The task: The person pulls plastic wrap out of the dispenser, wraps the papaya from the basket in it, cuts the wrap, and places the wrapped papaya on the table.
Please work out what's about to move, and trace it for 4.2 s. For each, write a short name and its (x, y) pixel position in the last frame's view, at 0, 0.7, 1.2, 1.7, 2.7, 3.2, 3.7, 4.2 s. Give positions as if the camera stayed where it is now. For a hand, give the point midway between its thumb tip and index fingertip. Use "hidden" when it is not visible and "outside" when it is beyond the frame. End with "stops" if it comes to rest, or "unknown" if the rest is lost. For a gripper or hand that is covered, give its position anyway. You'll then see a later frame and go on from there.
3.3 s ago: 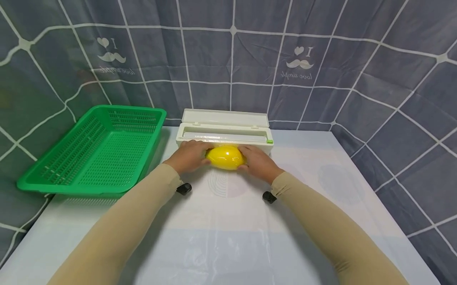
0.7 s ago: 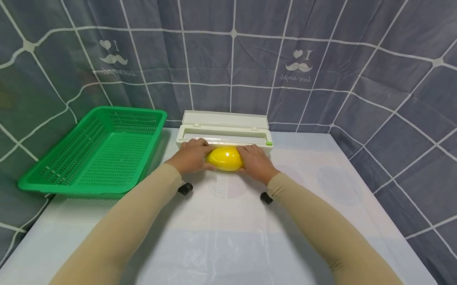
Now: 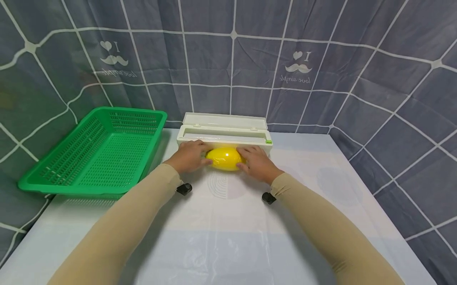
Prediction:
left hand: (211, 156) (210, 155) (206, 153) (206, 149) (206, 141) (201, 138) unknown
right hand: (234, 157) (236, 158) (235, 158) (235, 158) (244, 148) (262, 141) (267, 140) (263, 140)

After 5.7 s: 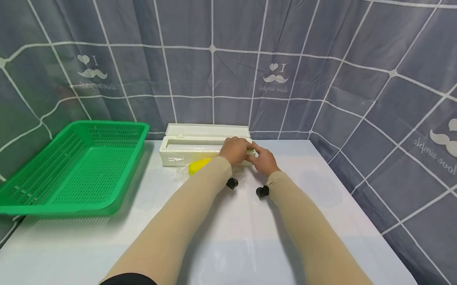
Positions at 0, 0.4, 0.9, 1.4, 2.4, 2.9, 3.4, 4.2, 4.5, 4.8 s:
small green cutter slider: (251, 150) (250, 151) (250, 151) (250, 151) (246, 149) (234, 150) (224, 149) (219, 149) (212, 149) (210, 148)
left hand: (248, 152) (248, 152) (248, 151) (249, 149) (245, 148) (232, 148) (222, 149) (217, 149) (211, 149) (207, 149)

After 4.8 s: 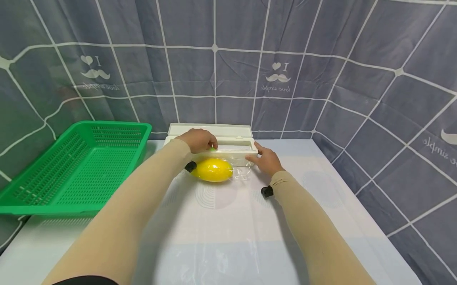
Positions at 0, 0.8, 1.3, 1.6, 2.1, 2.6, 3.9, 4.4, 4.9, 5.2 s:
clear plastic wrap sheet: (214, 166) (214, 166) (214, 166) (214, 166) (214, 166) (214, 166) (187, 182) (183, 184) (179, 187) (175, 188)
small green cutter slider: (213, 148) (187, 148) (172, 148) (166, 148) (169, 147) hidden (164, 146) stops
left hand: (210, 149) (185, 149) (171, 147) (163, 148) (170, 152) (170, 150) (163, 160) (161, 163) (159, 170) (157, 175)
right hand: (248, 148) (248, 149) (248, 149) (248, 149) (248, 148) (248, 147) (244, 160) (244, 163) (244, 168) (244, 173)

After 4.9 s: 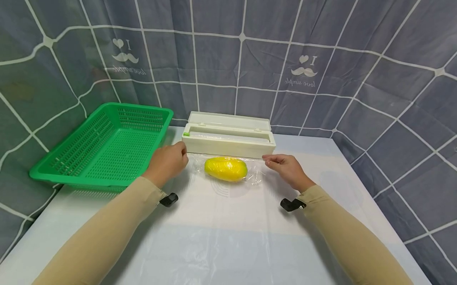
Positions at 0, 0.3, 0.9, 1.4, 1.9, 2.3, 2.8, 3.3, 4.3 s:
clear plastic wrap sheet: (226, 167) (226, 169) (225, 175) (225, 178) (229, 177) (226, 176) (225, 178) (228, 176) (228, 174)
left hand: (180, 156) (179, 161) (180, 174) (185, 182) (213, 173) (215, 174) (216, 177) (217, 172) (214, 167)
right hand: (263, 162) (262, 167) (259, 180) (258, 182) (260, 166) (233, 170) (235, 176) (236, 175) (239, 170)

